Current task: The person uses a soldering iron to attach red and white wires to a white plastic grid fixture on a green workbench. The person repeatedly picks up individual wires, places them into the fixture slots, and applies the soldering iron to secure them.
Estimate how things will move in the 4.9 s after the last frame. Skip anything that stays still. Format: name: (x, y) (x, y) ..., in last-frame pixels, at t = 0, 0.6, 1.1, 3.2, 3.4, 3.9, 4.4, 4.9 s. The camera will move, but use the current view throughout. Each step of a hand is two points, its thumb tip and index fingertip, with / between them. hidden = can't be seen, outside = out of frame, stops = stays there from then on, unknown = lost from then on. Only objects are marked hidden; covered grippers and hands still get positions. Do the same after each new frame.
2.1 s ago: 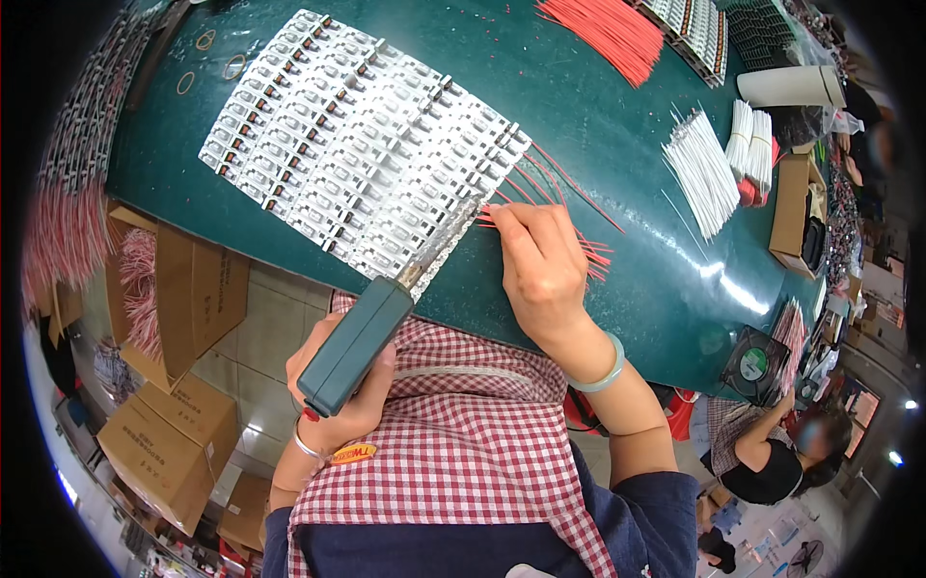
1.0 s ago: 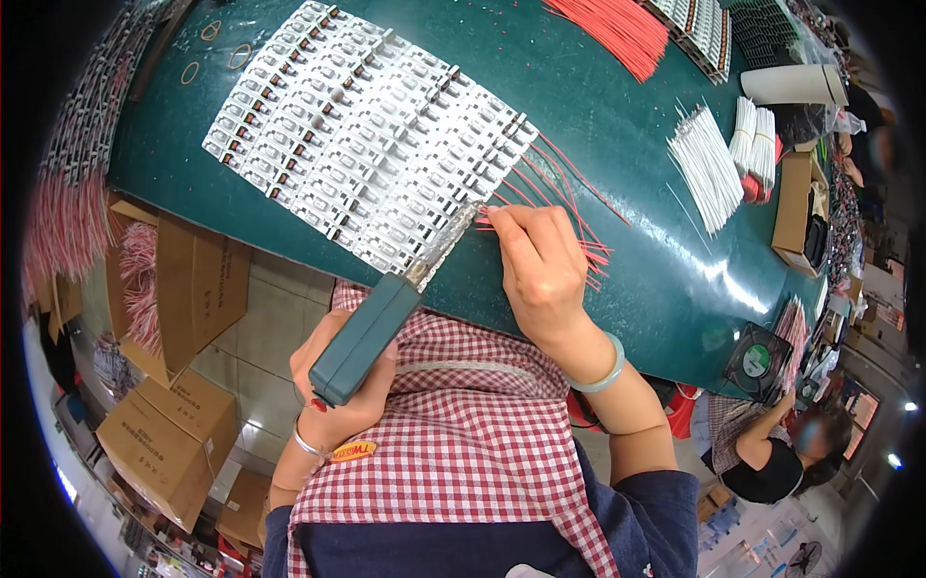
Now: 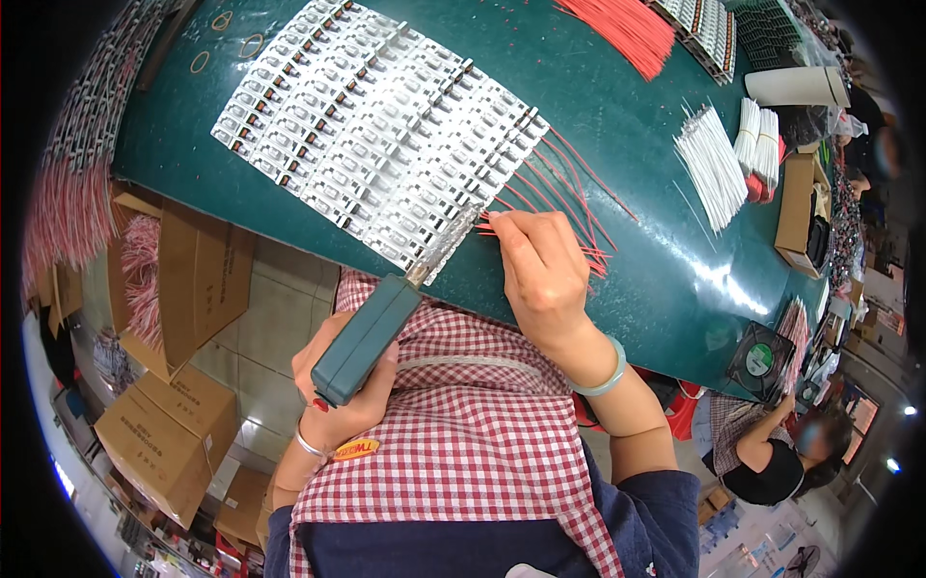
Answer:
dark green soldering gun: (369, 335) (358, 346) (359, 348) (349, 363) (346, 364) (349, 366) (360, 366) (350, 372)
small bunch of red wires: (541, 243) (541, 245) (535, 253) (525, 266) (523, 264) (520, 274) stops
left hand: (388, 347)/(377, 326) (382, 354)/(372, 333) (382, 356)/(371, 337) (376, 369)/(363, 351) (372, 373)/(359, 353) stops
right hand: (506, 243)/(501, 214) (504, 233)/(498, 214) (499, 250)/(494, 225) (489, 261)/(484, 236) (492, 263)/(486, 236) (487, 269)/(477, 246) stops

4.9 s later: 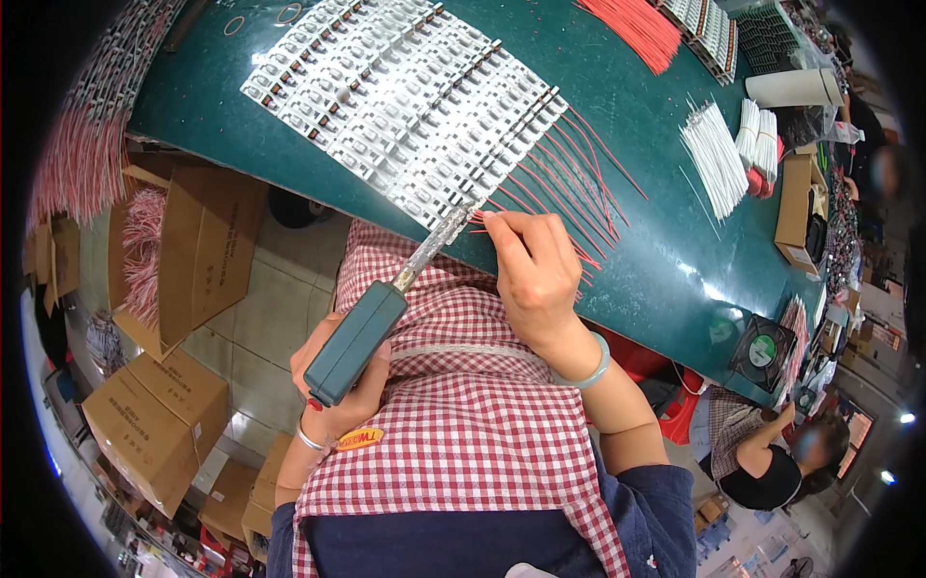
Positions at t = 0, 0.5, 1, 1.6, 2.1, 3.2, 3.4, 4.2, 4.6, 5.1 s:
dark green soldering gun: (357, 340) (372, 333) (359, 339) (353, 342) (360, 343) (350, 351) (355, 350) (328, 340) (320, 226) (336, 216)
small bunch of red wires: (534, 243) (534, 243) (531, 243) (533, 245) (525, 253) (520, 259) (519, 260) (521, 255) (622, 189) (617, 52)
left hand: (380, 345)/(370, 327) (389, 343)/(377, 323) (382, 346)/(372, 327) (379, 353)/(367, 331) (382, 351)/(370, 332) (375, 359)/(363, 340) (377, 356)/(367, 339) (365, 351)/(352, 332) (363, 256)/(347, 215) (383, 235)/(361, 199)
right hand: (500, 235)/(493, 215) (499, 237)/(494, 216) (498, 237)/(495, 216) (498, 237)/(495, 217) (493, 245)/(488, 225) (487, 250)/(481, 232) (486, 253)/(480, 233) (486, 251)/(479, 231) (599, 171)/(599, 156) (610, 56)/(616, 36)

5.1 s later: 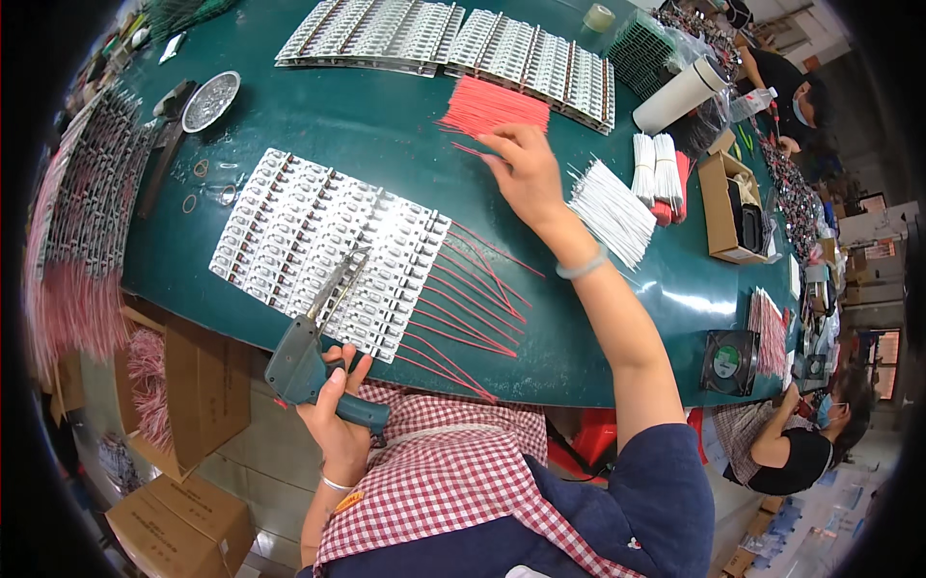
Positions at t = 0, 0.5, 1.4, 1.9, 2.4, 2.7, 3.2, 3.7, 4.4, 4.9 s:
dark green soldering gun: (299, 361) (300, 343) (272, 350) (280, 338) (303, 286) (344, 298) (344, 296) (362, 302) (389, 304) (407, 308)
small bunch of white wires: hidden hidden (623, 213) (553, 188) (510, 209) (510, 220) (528, 185) (504, 221) stops
left hand: (336, 371)/(317, 344) (342, 357)/(318, 325) (317, 358)/(292, 325) (338, 355)/(304, 307) (343, 311)/(327, 267) (375, 321)/(359, 289) (374, 319)/(357, 288) (395, 322)/(379, 304) (409, 319)/(397, 301) (419, 325)/(402, 308)
right hand: (487, 160)/(485, 140) (591, 250)/(599, 224) (607, 213)/(602, 198) (542, 223)/(536, 218) (482, 214)/(468, 199) (484, 223)/(469, 205) (503, 216)/(502, 210) (475, 227)/(462, 208) stops

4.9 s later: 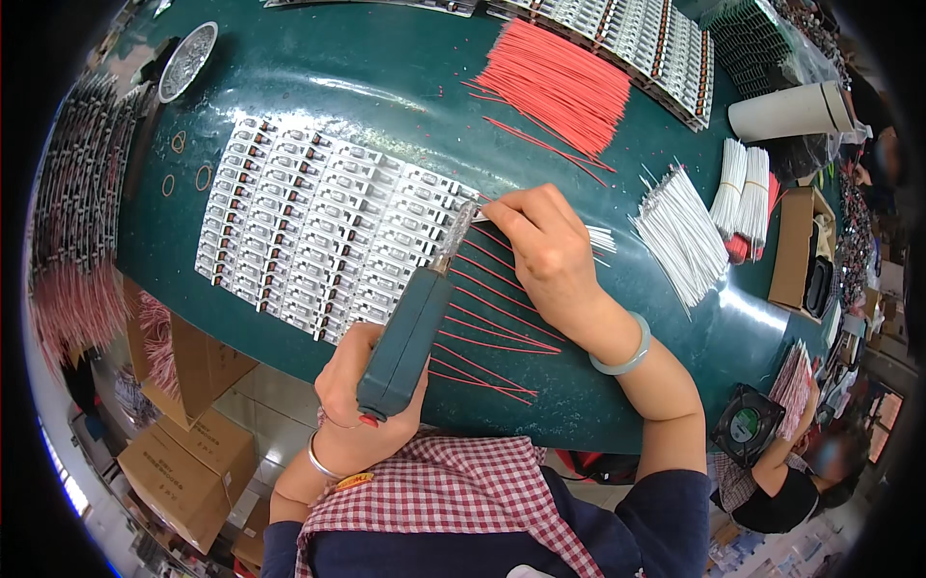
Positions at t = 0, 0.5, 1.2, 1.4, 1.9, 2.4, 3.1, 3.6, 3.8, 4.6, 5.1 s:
dark green soldering gun: (407, 338) (240, 337) (155, 297) (154, 288) (251, 332) (366, 342) (336, 348) (361, 336) (368, 335) hidden (147, 251)
small bunch of white wires: (546, 227) (544, 227) (545, 232) (548, 232) (539, 250) (537, 249) (537, 247) (537, 247) (537, 249) (540, 250) (551, 255)
left hand: (420, 358)/(399, 340) (291, 349)/(263, 304) (173, 292)/(184, 275) (173, 281)/(182, 265) (301, 348)/(275, 306) (389, 356)/(378, 335) (375, 366)/(361, 343) (390, 358)/(380, 336) (394, 350)/(384, 332) (58, 269)/(44, 239) (198, 273)/(193, 242)
right hand: (511, 230)/(494, 206) (512, 232)/(496, 207) (517, 229)/(495, 209) (521, 237)/(502, 212) (516, 253)/(496, 223) (508, 255)/(491, 228) (502, 250)/(490, 227) (505, 250)/(491, 225) (503, 251)/(489, 226) (512, 245)/(494, 221) (522, 256)/(509, 230)

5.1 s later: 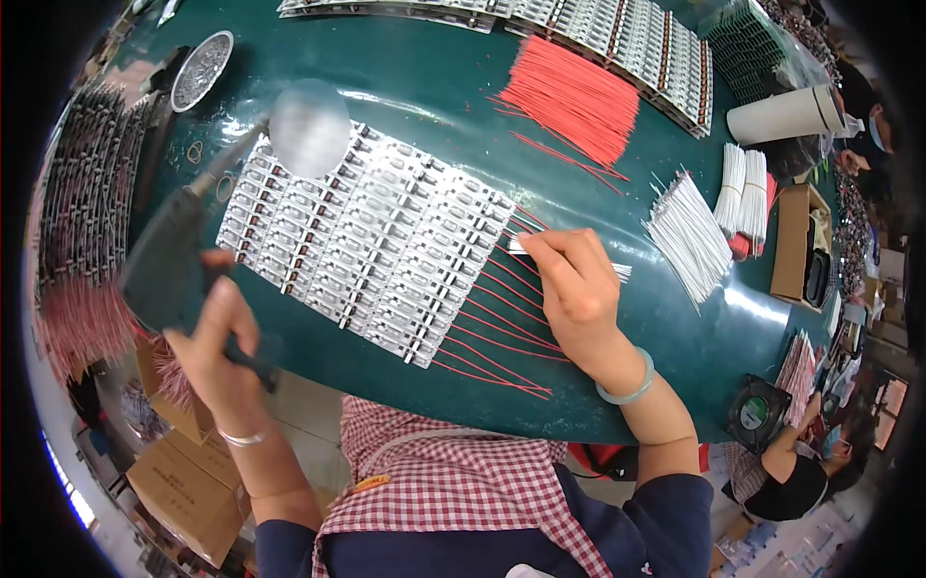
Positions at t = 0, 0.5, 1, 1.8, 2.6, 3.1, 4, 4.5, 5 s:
dark green soldering gun: (171, 264) (370, 366) (395, 366) (381, 380) (394, 379) (378, 390) (393, 390) (372, 401) (381, 400)
small bunch of white wires: (570, 260) (553, 266) (554, 267) (553, 266) (547, 281) (548, 279) (542, 290) (541, 290) (535, 303)
left hand: (226, 286)/(218, 255) (411, 384)/(396, 362) (424, 380)/(412, 362) (416, 390)/(402, 366) (417, 392)/(408, 372) (410, 397)/(397, 376) (414, 405)/(405, 386) (408, 407)/(392, 384) (407, 413)/(396, 395)
right hand: (542, 262)/(531, 238) (525, 269)/(513, 244) (519, 273)/(511, 248) (523, 269)/(510, 246) (511, 288)/(503, 259) (510, 286)/(503, 257) (504, 298)/(497, 269) (506, 299)/(496, 269) (500, 308)/(491, 282)

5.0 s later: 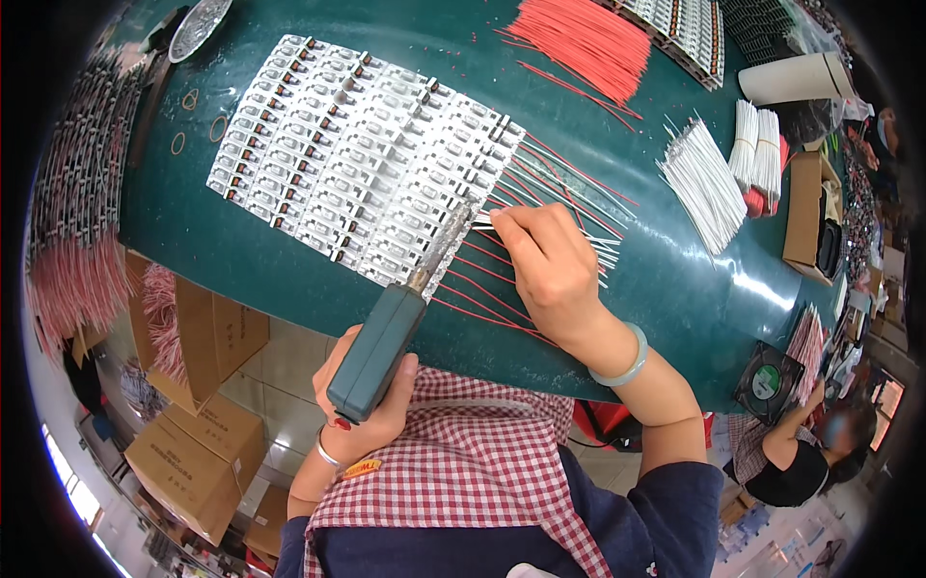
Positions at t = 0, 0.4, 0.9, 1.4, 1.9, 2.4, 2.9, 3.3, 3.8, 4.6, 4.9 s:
dark green soldering gun: (378, 350) (383, 348) (377, 353) (370, 356) (383, 353) (368, 365) (371, 365) (380, 363) (372, 368) (378, 374) (355, 389)
small bunch of white wires: (548, 240) (548, 241) (547, 239) (547, 248) (540, 253) (542, 251) (536, 262) (534, 264) (534, 263) (527, 278) (525, 276)
left hand: (407, 364)/(394, 343) (410, 365)/(397, 341) (406, 364)/(395, 345) (403, 368)/(390, 352) (405, 370)/(396, 349) (398, 374)/(389, 356) (398, 378)/(387, 353) (400, 377)/(392, 358) (399, 383)/(386, 358) (399, 387)/(387, 367) (389, 394)/(379, 375)
right hand: (510, 246)/(502, 214) (511, 245)/(503, 213) (509, 245)/(503, 215) (507, 251)/(503, 221) (503, 252)/(496, 222) (503, 253)/(497, 221) (499, 264)/(490, 234) (498, 267)/(488, 237) (497, 265)/(488, 236) (492, 278)/(481, 252) (492, 278)/(481, 252)

